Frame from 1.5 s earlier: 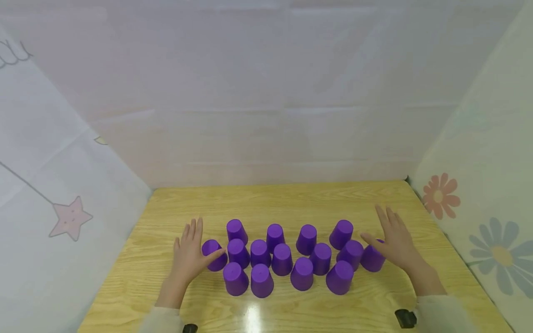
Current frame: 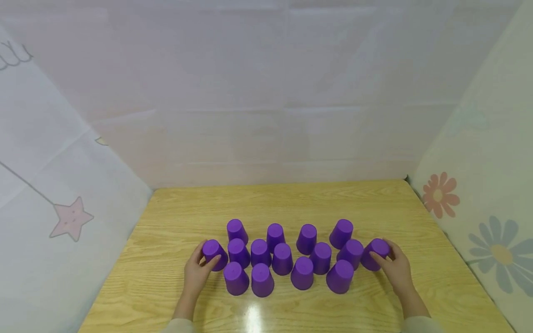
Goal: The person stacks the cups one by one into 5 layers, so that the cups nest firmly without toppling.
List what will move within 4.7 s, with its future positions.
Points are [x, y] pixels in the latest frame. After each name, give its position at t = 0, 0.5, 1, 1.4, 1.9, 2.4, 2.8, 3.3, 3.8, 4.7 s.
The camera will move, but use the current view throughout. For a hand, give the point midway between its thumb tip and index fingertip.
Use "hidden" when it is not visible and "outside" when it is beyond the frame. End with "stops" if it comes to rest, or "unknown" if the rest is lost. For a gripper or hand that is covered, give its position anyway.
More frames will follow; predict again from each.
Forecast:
purple plastic cup: [375, 254] [375, 255] [376, 254] [382, 239] [373, 208] [349, 190] [333, 187] [316, 192] [302, 200] [297, 209]
right hand: [370, 245] [372, 248] [373, 246] [380, 233] [369, 201] [345, 182] [327, 179] [310, 185] [295, 193] [290, 203]

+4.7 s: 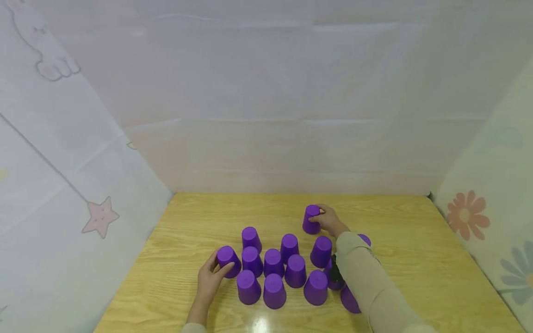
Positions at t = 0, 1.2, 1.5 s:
right hand: [305, 213] [305, 202] [305, 197]

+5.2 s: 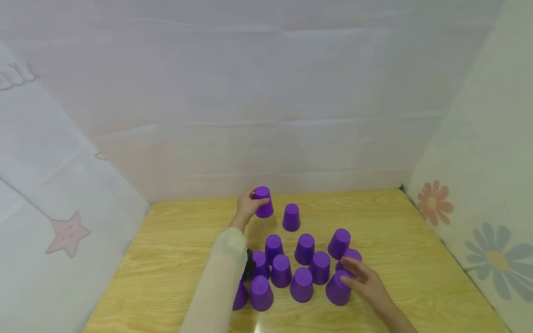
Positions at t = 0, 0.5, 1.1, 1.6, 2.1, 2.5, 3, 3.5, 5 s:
purple plastic cup: [263, 202] [268, 204] [271, 209] [271, 213] [271, 217] stops
purple plastic cup: [338, 288] [338, 287] [339, 287] [337, 286] [336, 286] [337, 286] [337, 287] [338, 289] [342, 249]
left hand: [257, 194] [263, 197] [265, 202] [267, 205] [266, 209] [267, 210] [268, 210] [263, 211] [239, 208]
right hand: [335, 268] [336, 277] [335, 279] [332, 278] [332, 279] [331, 281] [331, 280] [332, 282] [337, 243]

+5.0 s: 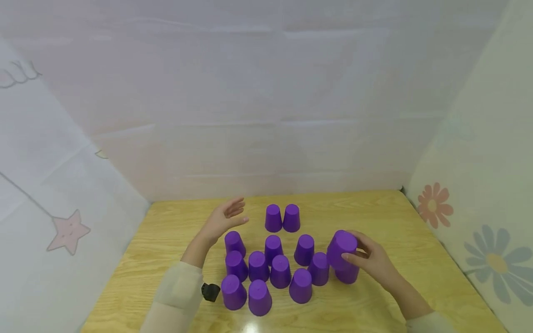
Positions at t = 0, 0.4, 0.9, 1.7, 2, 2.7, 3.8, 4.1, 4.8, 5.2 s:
purple plastic cup: [341, 250] [340, 236] [338, 224] [325, 217] [320, 216] [314, 214] [312, 217] stops
left hand: [239, 208] [232, 224] [225, 242] [219, 268] [220, 276] [223, 284] [226, 286] [226, 286] [226, 287] [222, 285]
right hand: [337, 244] [335, 229] [333, 217] [319, 209] [314, 208] [307, 207] stops

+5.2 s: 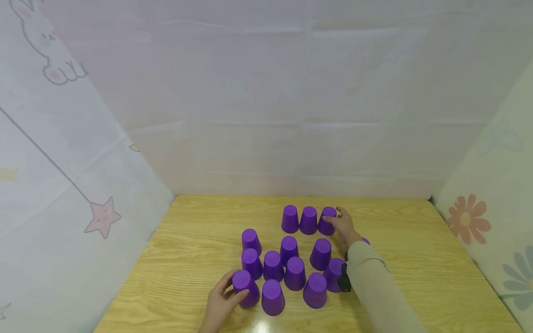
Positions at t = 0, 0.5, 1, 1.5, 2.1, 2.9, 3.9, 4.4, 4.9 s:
purple plastic cup: [245, 288] [238, 279] [235, 269] [238, 250] [248, 228] [259, 212] [267, 211] [269, 215] [270, 217]
left hand: [236, 280] [230, 272] [227, 261] [230, 242] [241, 220] [253, 202] [260, 202] [262, 207] [264, 209]
right hand: [324, 212] [328, 204] [333, 198] [338, 201] [353, 219] [367, 244] [367, 262] [364, 264] [363, 266]

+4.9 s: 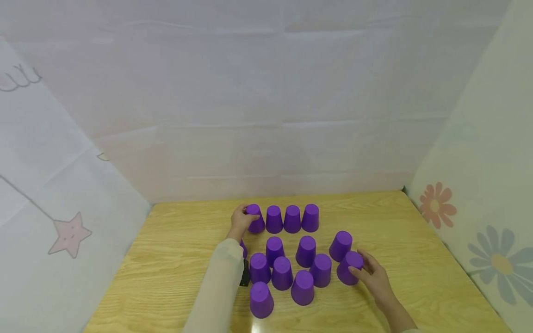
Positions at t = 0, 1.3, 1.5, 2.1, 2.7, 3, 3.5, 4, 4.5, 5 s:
purple plastic cup: [350, 267] [350, 268] [350, 268] [360, 264] [370, 247] [370, 236] [363, 224] [349, 220] [339, 219] [336, 220]
left hand: [248, 211] [249, 213] [249, 212] [245, 202] [236, 197] [225, 204] [211, 221] [213, 235] [217, 242] [223, 244]
right hand: [348, 259] [345, 261] [345, 261] [355, 256] [366, 240] [367, 229] [359, 217] [346, 212] [335, 211] [331, 214]

